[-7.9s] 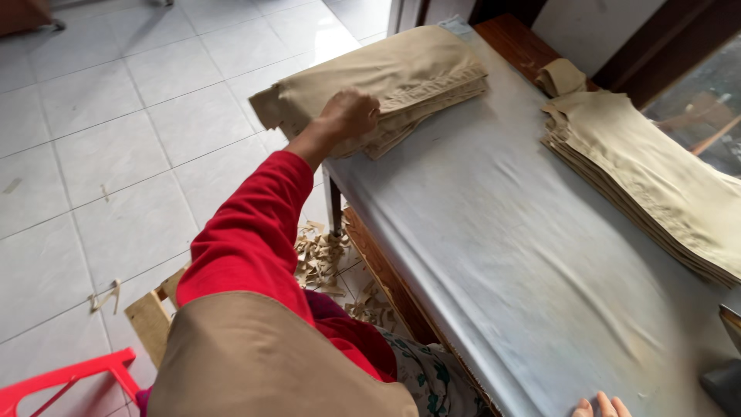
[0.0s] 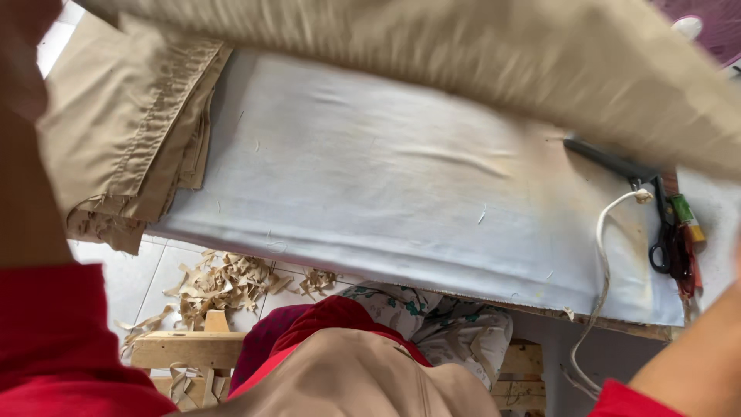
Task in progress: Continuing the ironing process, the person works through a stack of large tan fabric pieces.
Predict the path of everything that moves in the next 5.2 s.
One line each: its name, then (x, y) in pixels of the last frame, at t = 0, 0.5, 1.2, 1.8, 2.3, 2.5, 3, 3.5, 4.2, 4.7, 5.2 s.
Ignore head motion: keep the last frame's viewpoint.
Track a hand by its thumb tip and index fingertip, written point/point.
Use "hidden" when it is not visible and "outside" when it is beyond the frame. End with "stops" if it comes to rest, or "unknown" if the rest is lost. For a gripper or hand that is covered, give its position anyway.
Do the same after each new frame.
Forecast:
large tan fabric piece: (463, 58) (392, 159) (388, 163) (396, 160) (393, 173) (392, 173) (392, 173) (398, 172) (384, 162) stops
grey electric iron: (619, 160) (619, 160) (619, 160) (619, 160) (619, 160) (619, 160) (619, 160) (619, 160) (619, 160) (675, 110) (707, 86)
right hand: (718, 210)/(723, 200) (614, 284)/(604, 269) (420, 261)/(428, 232) (478, 241)/(466, 223) (595, 308)/(578, 264) (555, 304)/(557, 260) (548, 258)/(575, 237) (611, 288)/(627, 275) (663, 253)/(659, 245) (599, 174)/(590, 152) (645, 155)/(658, 138)

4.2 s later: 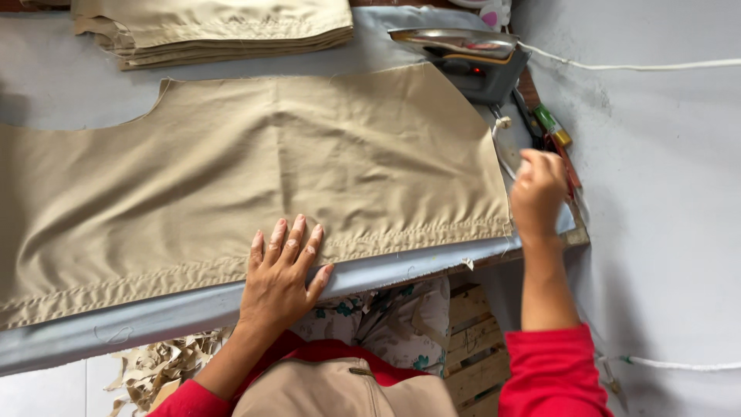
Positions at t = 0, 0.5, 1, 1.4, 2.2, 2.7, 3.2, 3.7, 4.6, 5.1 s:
large tan fabric piece: (243, 185) (243, 185) (243, 185) (243, 185) (243, 185) (243, 185) (243, 185) (243, 185) (243, 185) (219, 186)
grey electric iron: (465, 60) (464, 56) (493, 28) (463, 173) (147, 294) (63, 317) (48, 314) (67, 311) (263, 284) (291, 255)
left hand: (332, 275)/(323, 235) (328, 272)/(318, 233) (325, 270)/(308, 229) (287, 266)/(271, 232) (15, 344)/outside outside outside outside (16, 298)/outside outside
right hand: (529, 169)/(524, 163) (459, 110)/(446, 90) (484, 81)/(489, 59) (480, 139)/(507, 155) (164, 289)/(179, 249) (64, 314)/(105, 258) (67, 313)/(105, 253) (81, 308)/(114, 246) (286, 277)/(312, 243) (304, 243)/(327, 225)

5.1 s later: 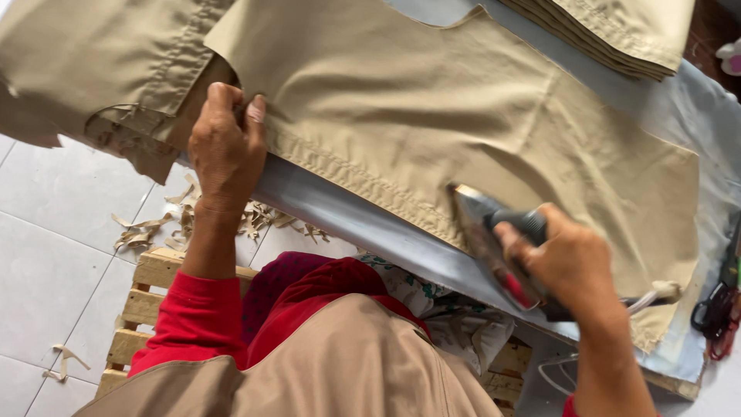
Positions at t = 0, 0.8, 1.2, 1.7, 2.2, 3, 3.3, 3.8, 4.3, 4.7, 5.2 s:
grey electric iron: (515, 253) (619, 318) (625, 322) (638, 331) (621, 330) (552, 298) (509, 275) (520, 277) (489, 245) (456, 238) (438, 226)
left hand: (260, 109)/(242, 112) (267, 106)/(256, 96) (511, 296)/(526, 253) (505, 288)/(522, 256) (504, 269)/(514, 243) (348, 152)/(340, 111) (330, 141)/(318, 102) (311, 129)/(295, 90) (307, 129)/(294, 95) (286, 127)/(274, 92) (283, 128)/(250, 125)
right hand: (505, 240)/(531, 237) (613, 306)/(648, 322) (631, 313)/(653, 340) (639, 310)/(658, 325) (611, 316)/(626, 322) (538, 287)/(566, 302) (492, 265)/(528, 282) (526, 249)/(543, 272) (490, 219)/(513, 239) (447, 220)/(479, 227) (419, 215)/(460, 209)

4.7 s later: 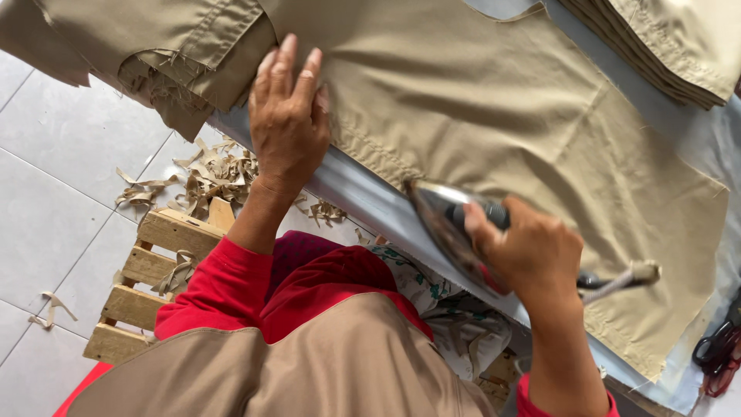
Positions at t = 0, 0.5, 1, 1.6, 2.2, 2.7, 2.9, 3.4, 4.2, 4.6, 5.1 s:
grey electric iron: (477, 237) (462, 222) (484, 250) (414, 191) (390, 178) (390, 171) (387, 161) (397, 165) (369, 158) (389, 169) (399, 178)
left hand: (321, 98)/(315, 60) (316, 100)/(284, 91) (303, 81)/(284, 105) (251, 61)/(242, 68) (134, 81)/(133, 69) (187, 72)/(179, 56) (205, 66)/(202, 57) (235, 25)/(237, 16) (238, 36)/(237, 16) (240, 41)/(239, 17) (292, 79)/(265, 25)
right hand: (472, 218)/(501, 230) (445, 208)/(485, 208) (472, 243)/(509, 245) (383, 170)/(424, 162) (349, 154)/(403, 132) (356, 149)/(407, 136) (361, 133)/(407, 137) (374, 142)/(420, 148) (335, 138)/(389, 137) (354, 149)/(406, 150) (366, 162)/(415, 154)

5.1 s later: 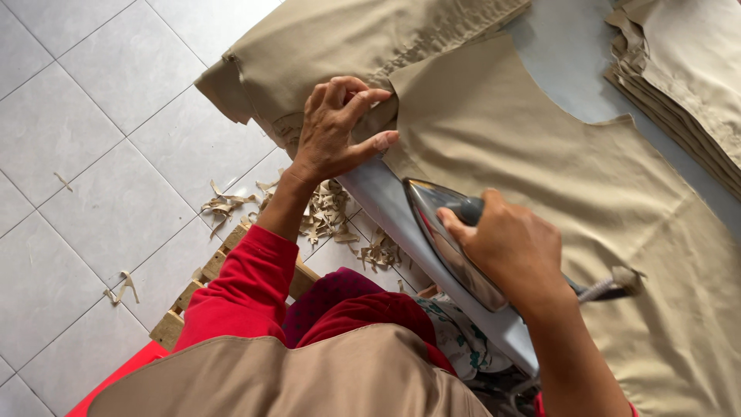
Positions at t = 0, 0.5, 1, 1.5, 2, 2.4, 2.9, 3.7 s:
large tan fabric piece: (585, 226) (585, 226) (585, 226) (585, 226) (573, 234) (567, 222) (560, 221) (559, 220)
grey electric iron: (469, 241) (565, 342) (568, 348) (582, 364) outside outside (681, 384) (677, 399)
left hand: (396, 144)/(385, 101) (399, 163)/(403, 140) (467, 265)/(477, 233) (463, 217)/(463, 199) (389, 159)/(376, 148) (388, 130)/(374, 135) (383, 124)/(369, 138) (381, 122)/(368, 135)
right hand: (443, 221)/(487, 222) (560, 321)/(598, 341) (589, 317)/(605, 341) (582, 334)/(599, 357) outside outside (711, 357)/(709, 385) (693, 369)/(701, 410)

